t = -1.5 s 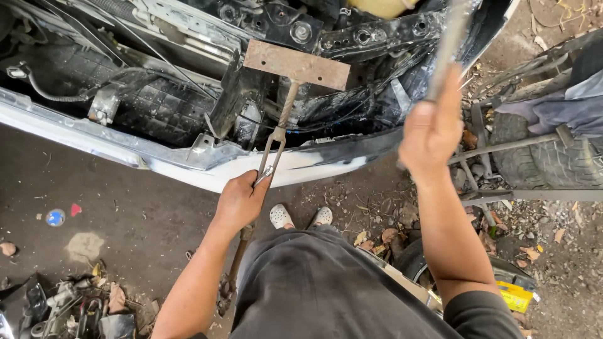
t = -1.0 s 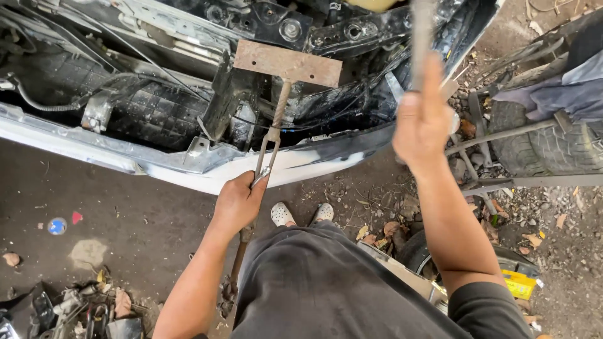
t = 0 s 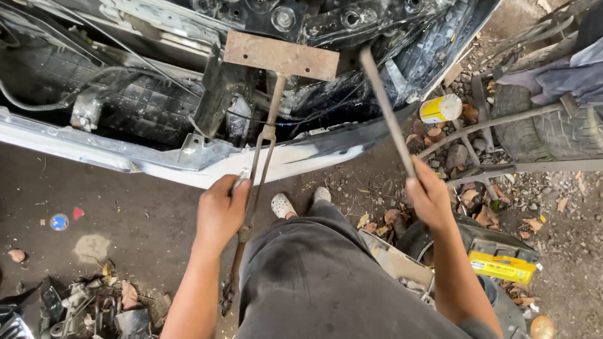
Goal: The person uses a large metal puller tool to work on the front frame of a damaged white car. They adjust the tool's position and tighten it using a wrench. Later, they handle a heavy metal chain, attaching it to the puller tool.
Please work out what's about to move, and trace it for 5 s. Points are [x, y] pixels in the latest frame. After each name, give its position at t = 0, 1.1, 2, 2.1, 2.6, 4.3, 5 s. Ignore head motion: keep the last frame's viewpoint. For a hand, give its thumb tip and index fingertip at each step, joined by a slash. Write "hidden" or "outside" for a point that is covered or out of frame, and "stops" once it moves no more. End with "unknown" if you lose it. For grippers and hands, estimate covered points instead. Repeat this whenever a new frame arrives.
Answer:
long metal bar: [389, 118] [330, 209] outside outside outside hidden hidden
small silver combination wrench: [239, 181] [313, 196] [287, 333] [286, 338] [240, 332] hidden [262, 223]
heavy rusty chain: hidden [170, 335] [170, 335] [170, 335] [170, 335] [219, 251] [245, 276]
left hand: [248, 182]/[243, 185] [318, 202]/[320, 201] outside outside outside/[218, 338] [191, 306]/[170, 320] outside
right hand: [411, 180]/[412, 158] [339, 168]/[339, 152] [291, 335]/[286, 329] outside/[282, 335] outside/[243, 338] [301, 245]/[303, 245] [252, 223]/[251, 233]

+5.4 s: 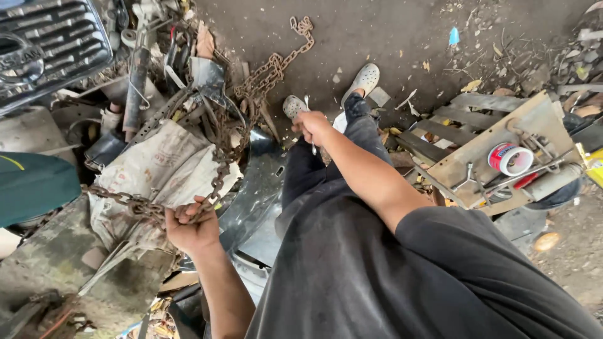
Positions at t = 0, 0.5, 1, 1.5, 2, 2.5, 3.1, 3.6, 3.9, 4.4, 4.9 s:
small silver combination wrench: [310, 122] [265, 114] [302, 150] [360, 205] [354, 208] [298, 185] [303, 140] [297, 163] [297, 169] [278, 190] [264, 180]
heavy rusty chain: [220, 174] [235, 151] [293, 154] [291, 211] [245, 233] [277, 205] [269, 175] [262, 190] [264, 188] [239, 190] [202, 199]
thick steel bolt: hidden hidden hidden hidden hidden hidden [287, 162] [289, 177] [288, 174] [275, 186] [257, 171]
left hand: [168, 213]/[180, 222] [150, 229]/[158, 235] [207, 177]/[217, 175] [256, 170]/[278, 157] [237, 228]/[243, 200] [270, 173]/[288, 168] [275, 171]/[286, 163] [271, 176]/[282, 174] [276, 176]/[291, 178] [278, 182]/[283, 170] [260, 168]/[271, 157]
right hand: [299, 111]/[294, 123] [251, 115]/[251, 124] [332, 144]/[336, 139] [354, 186]/[359, 190] [341, 173]/[326, 180] [287, 197]/[298, 187] [295, 152]/[304, 156] [299, 175]/[314, 182] [298, 180]/[312, 172] [278, 196]/[277, 183] [264, 187]/[263, 175]

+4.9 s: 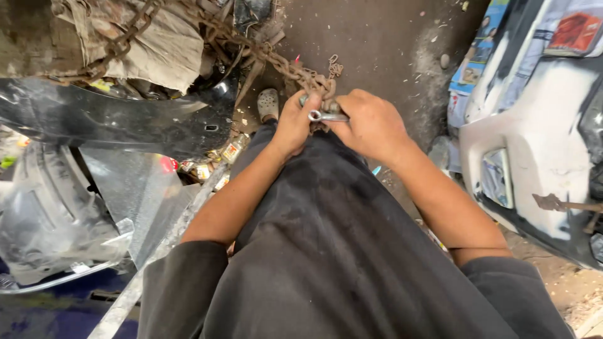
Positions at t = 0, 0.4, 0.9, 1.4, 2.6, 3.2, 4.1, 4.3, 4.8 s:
small silver combination wrench: [332, 117] [345, 109] [339, 113] [343, 97] [360, 110] [351, 110] [354, 106] [353, 119] [350, 122]
heavy rusty chain: [311, 87] [316, 94] [313, 93] [321, 104] [329, 102] [328, 107] [332, 113] [331, 118] [317, 132]
thick steel bolt: [305, 100] [330, 114] [325, 109] [326, 108] [338, 113] [333, 116] [336, 119] [336, 123] [334, 144]
left hand: [318, 101]/[324, 99] [325, 96]/[339, 114] [316, 90]/[331, 108] [314, 90]/[335, 106] [325, 91]/[345, 104] [318, 95]/[334, 106] [322, 100]/[343, 114] [320, 103]/[340, 115] [325, 136]/[343, 149]
right hand: [328, 122]/[335, 112] [340, 120]/[341, 136] [331, 126]/[342, 117] [340, 110]/[346, 118] [345, 126]/[342, 117] [342, 125]/[337, 127] [352, 118]/[342, 126] [340, 135]/[339, 132] [340, 137]/[344, 127]

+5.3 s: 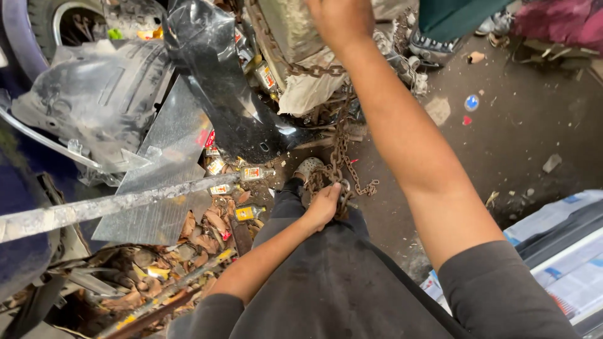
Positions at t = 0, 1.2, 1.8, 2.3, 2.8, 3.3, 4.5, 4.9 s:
small silver combination wrench: hidden [382, 160] [396, 164] [394, 170] [394, 173] [385, 165] [375, 168] [374, 164]
heavy rusty chain: [336, 169] [364, 124] [374, 134] [375, 141] [370, 137] [366, 133] [367, 148] [364, 152]
thick steel bolt: [343, 192] [366, 147] [382, 155] [377, 157] [372, 160] [361, 157] [363, 168] [359, 172]
left hand: [338, 184]/[339, 200] [353, 128]/[364, 136] [373, 147]/[371, 145] [368, 156]/[368, 150] [371, 155]/[357, 154] [365, 139]/[354, 150] [365, 152]/[355, 157] [367, 157]/[351, 163]
right hand: [303, 2]/outside [359, 161]/[366, 146] [375, 165]/[378, 160] [374, 167]/[384, 152] [379, 169]/[386, 164] [364, 168]/[369, 153] [357, 179]/[375, 162] [350, 181]/[372, 168]

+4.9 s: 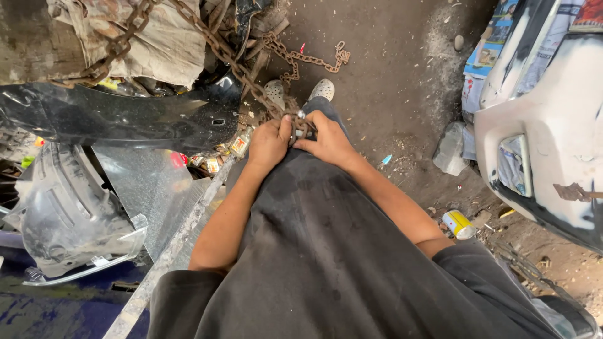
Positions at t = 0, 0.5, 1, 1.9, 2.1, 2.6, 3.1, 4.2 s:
small silver combination wrench: [303, 118] [359, 95] [368, 95] [387, 94] [380, 94] [336, 148] [394, 143] [541, 245]
heavy rusty chain: [287, 115] [288, 96] [287, 118] [327, 63] [335, 72] [287, 116] [356, 140] [482, 194]
thick steel bolt: [298, 133] [269, 111] [295, 109] [278, 113] [274, 129] hidden hidden hidden
left hand: [290, 116]/[288, 131] [245, 98]/[264, 110] [267, 108]/[292, 112] [266, 117]/[271, 121] [270, 129]/[273, 119] [346, 141]/[347, 130] [373, 169]/[380, 161] [415, 168]/[426, 128]
right hand: [297, 144]/[305, 122] [336, 115]/[344, 103] [304, 128]/[300, 108] [357, 97]/[354, 101] [352, 110]/[357, 108] [327, 163]/[345, 151] [372, 155]/[389, 134] [520, 206]/[530, 217]

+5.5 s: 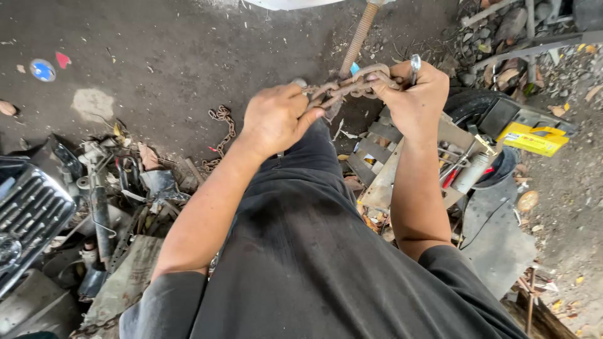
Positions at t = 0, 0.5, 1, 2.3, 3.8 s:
small silver combination wrench: [415, 69] [359, 110] [377, 108] [389, 98] [334, 130]
heavy rusty chain: [347, 88] [332, 96] [344, 94] [348, 84] [337, 95]
left hand: [323, 115]/[301, 114] [327, 117]/[306, 118] [336, 120]/[311, 121] [336, 91]/[320, 109] [327, 103]/[334, 93]
right hand: [375, 78]/[390, 80] [346, 112]/[347, 101] [378, 98]/[366, 105] [391, 79]/[372, 83] [312, 133]/[324, 111]

